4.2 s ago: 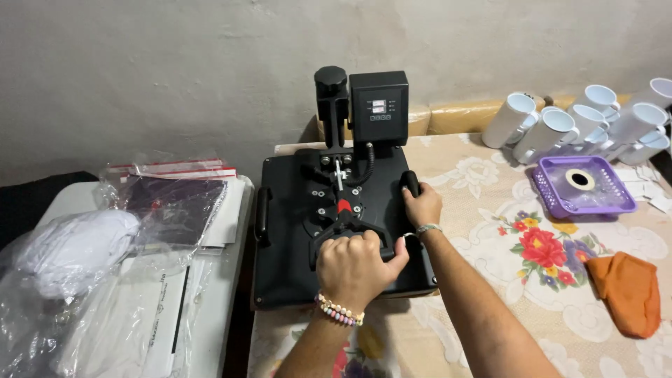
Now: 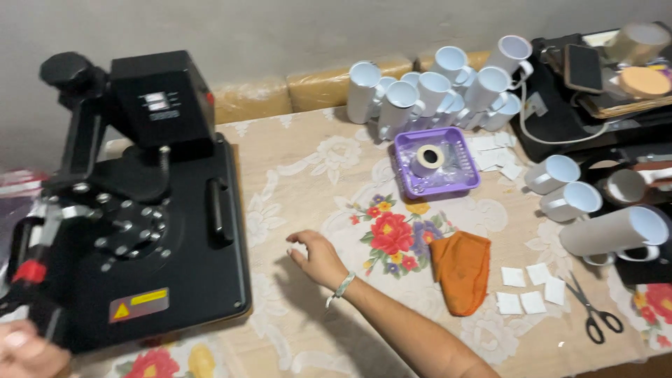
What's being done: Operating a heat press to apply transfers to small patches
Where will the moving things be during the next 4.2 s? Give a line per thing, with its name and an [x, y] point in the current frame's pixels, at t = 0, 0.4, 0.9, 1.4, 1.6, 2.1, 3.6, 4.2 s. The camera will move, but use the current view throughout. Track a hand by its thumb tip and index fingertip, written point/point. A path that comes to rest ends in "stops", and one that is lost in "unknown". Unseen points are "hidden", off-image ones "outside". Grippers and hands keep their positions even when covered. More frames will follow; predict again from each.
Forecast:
black heat press: [124, 223] [90, 230] [93, 240] [95, 239] [94, 238] [91, 237] [112, 233] [94, 226]
left hand: [35, 325]/[26, 345] [49, 311]/[47, 328] [30, 328]/[25, 340] [17, 331]/[19, 342] [20, 329]/[21, 343] [29, 328]/[25, 345] [51, 310]/[50, 333] [52, 311]/[42, 332]
right hand: [290, 251]/[288, 241] [196, 217]/[216, 190] [225, 205]/[237, 188] [225, 204]/[239, 185] [225, 205]/[237, 186] [222, 205]/[236, 187] [221, 206]/[237, 182] [212, 200]/[228, 186]

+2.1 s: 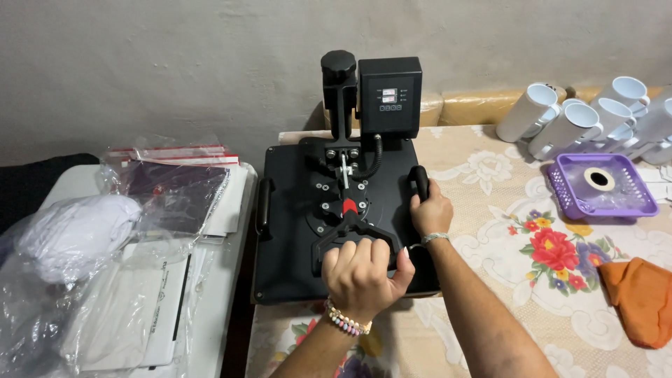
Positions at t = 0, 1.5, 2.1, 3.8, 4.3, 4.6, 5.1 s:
black heat press: [346, 200] [369, 198] [359, 189] [350, 203] [361, 206] [362, 209] [357, 197]
left hand: [404, 249]/[380, 266] [405, 240]/[387, 262] [408, 241]/[384, 260] [407, 252]/[378, 265] [418, 261]/[383, 268] [418, 263]/[382, 270] [421, 252]/[386, 262]
right hand: [416, 195]/[427, 180] [412, 196]/[425, 177] [412, 189]/[424, 178] [443, 190]/[451, 168] unknown

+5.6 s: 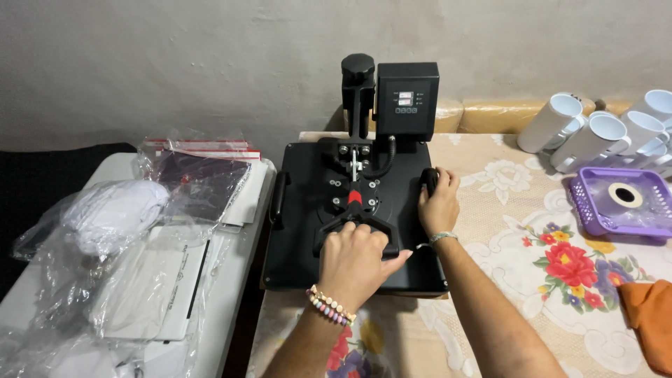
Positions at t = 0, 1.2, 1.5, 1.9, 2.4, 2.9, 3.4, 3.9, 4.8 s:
left hand: [409, 255]/[378, 254] [404, 251]/[375, 252] [402, 243]/[375, 248] stops

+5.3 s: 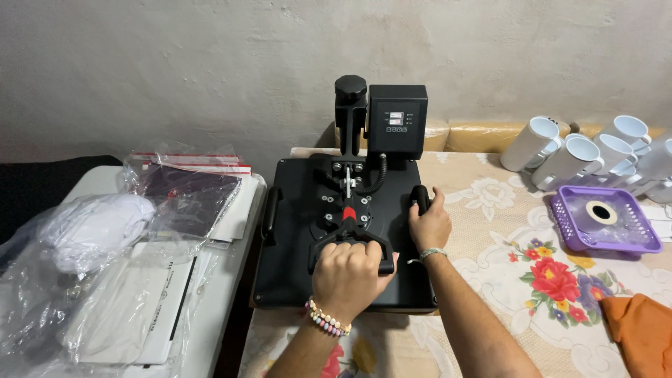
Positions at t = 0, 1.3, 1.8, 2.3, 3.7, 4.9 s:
left hand: [397, 256]/[370, 265] [397, 255]/[369, 266] [398, 257]/[369, 266] [397, 258]/[370, 265] [395, 255]/[370, 266] [364, 265]/[368, 270]

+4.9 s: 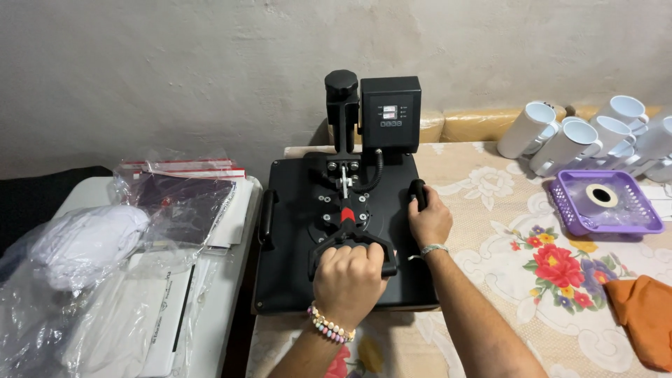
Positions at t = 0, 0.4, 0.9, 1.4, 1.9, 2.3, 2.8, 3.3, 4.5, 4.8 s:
black heat press: [346, 209] [346, 207] [345, 207] [346, 207] [346, 209] [346, 209] [347, 208] [347, 207] [367, 205] [368, 204]
left hand: [366, 265]/[370, 269] [369, 262]/[370, 269] [375, 265]/[370, 269] [384, 267]/[371, 268] [400, 274]/[373, 272] [415, 271]/[373, 271] [406, 261]/[374, 273] [404, 260]/[374, 272] [404, 250]/[376, 267] [404, 250]/[376, 270]

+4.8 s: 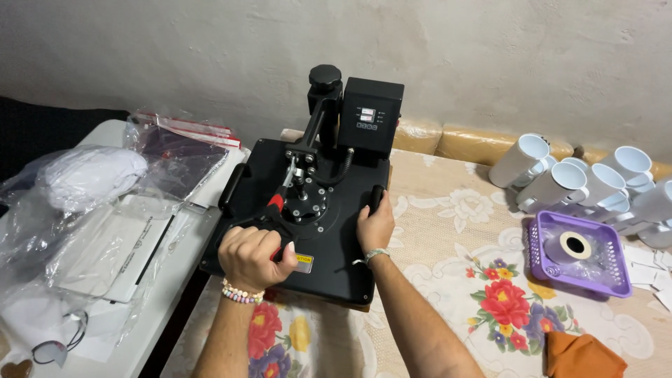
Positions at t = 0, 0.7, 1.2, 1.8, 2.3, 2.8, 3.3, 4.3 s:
black heat press: [304, 197] [307, 201] [297, 196] [287, 190] [286, 194] [290, 192] [286, 195] [302, 201]
left hand: [293, 244]/[271, 257] [296, 248]/[274, 259] [292, 244]/[268, 255] [289, 247]/[264, 253] [284, 251]/[263, 253] [299, 262]/[268, 252] [257, 248]/[264, 254] [274, 234]/[281, 224]

